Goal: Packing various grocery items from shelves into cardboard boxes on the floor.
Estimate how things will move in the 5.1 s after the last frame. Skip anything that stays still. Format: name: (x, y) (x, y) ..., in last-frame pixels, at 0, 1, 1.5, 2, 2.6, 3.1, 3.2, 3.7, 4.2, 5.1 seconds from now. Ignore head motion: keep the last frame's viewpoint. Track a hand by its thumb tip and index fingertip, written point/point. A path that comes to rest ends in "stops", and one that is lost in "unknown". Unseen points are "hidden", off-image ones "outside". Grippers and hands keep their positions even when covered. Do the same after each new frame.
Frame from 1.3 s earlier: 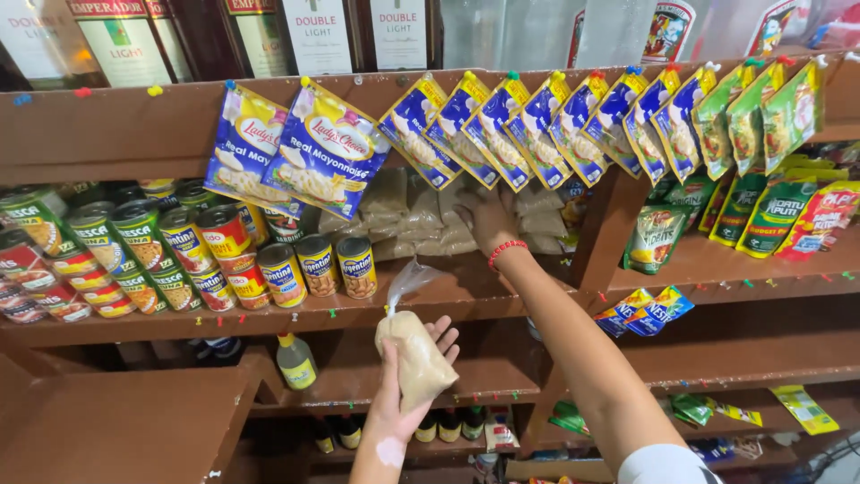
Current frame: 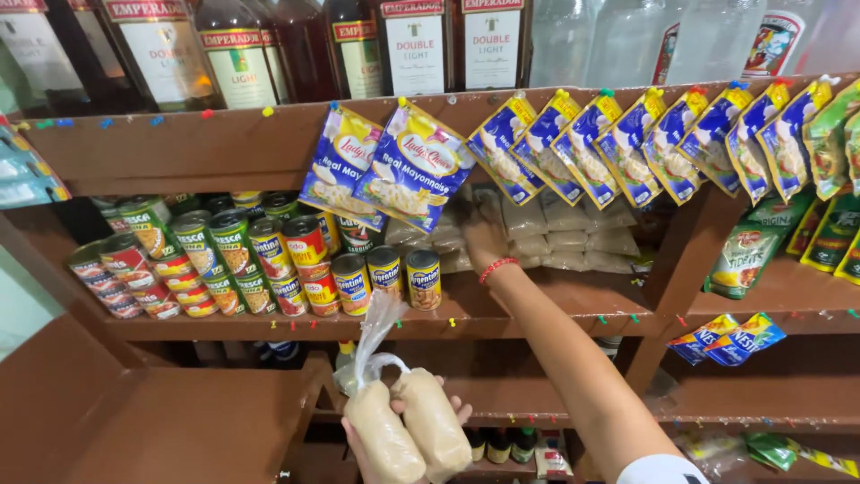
plastic bag of brown sugar: (383, 433) (406, 415) (387, 450) outside outside outside outside outside outside outside
plastic bag of brown sugar: (433, 422) (447, 402) (429, 437) (423, 483) outside outside outside outside outside outside
plastic bag of brown sugar: hidden (498, 409) (480, 440) outside outside outside outside outside hidden hidden
plastic bag of brown sugar: hidden hidden hidden (513, 261) outside outside outside outside outside outside
left hand: (338, 423)/(398, 403) (400, 390)/(422, 391) (388, 417)/(404, 417) (399, 447)/(415, 450) outside outside outside outside outside outside
right hand: (472, 229)/(463, 210) (537, 288)/(531, 273) (527, 241)/(526, 229) (512, 271)/(555, 262) outside outside outside outside outside outside

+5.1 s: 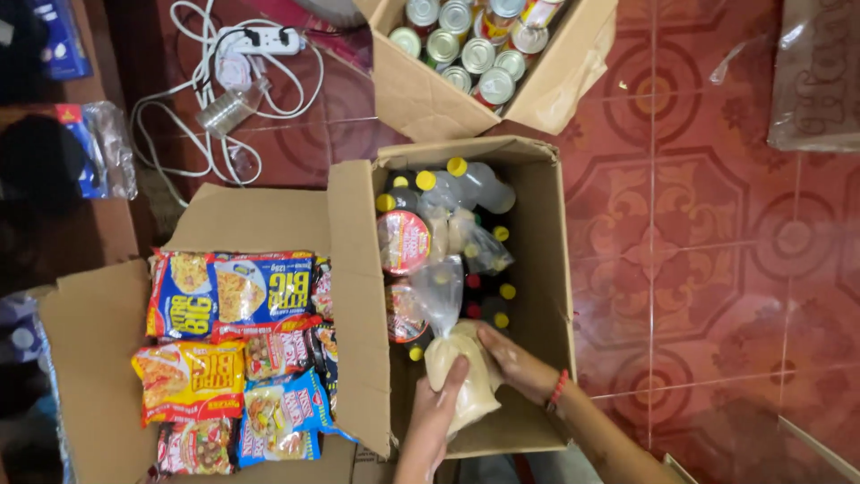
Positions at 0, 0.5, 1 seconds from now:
plastic bag of brown sugar: (457, 380) (441, 364) (438, 368)
left hand: (460, 365)/(470, 365) (436, 348)/(445, 342) (433, 350)/(440, 344)
right hand: (481, 329)/(456, 329) (456, 246)/(471, 231) (466, 238)/(478, 232)

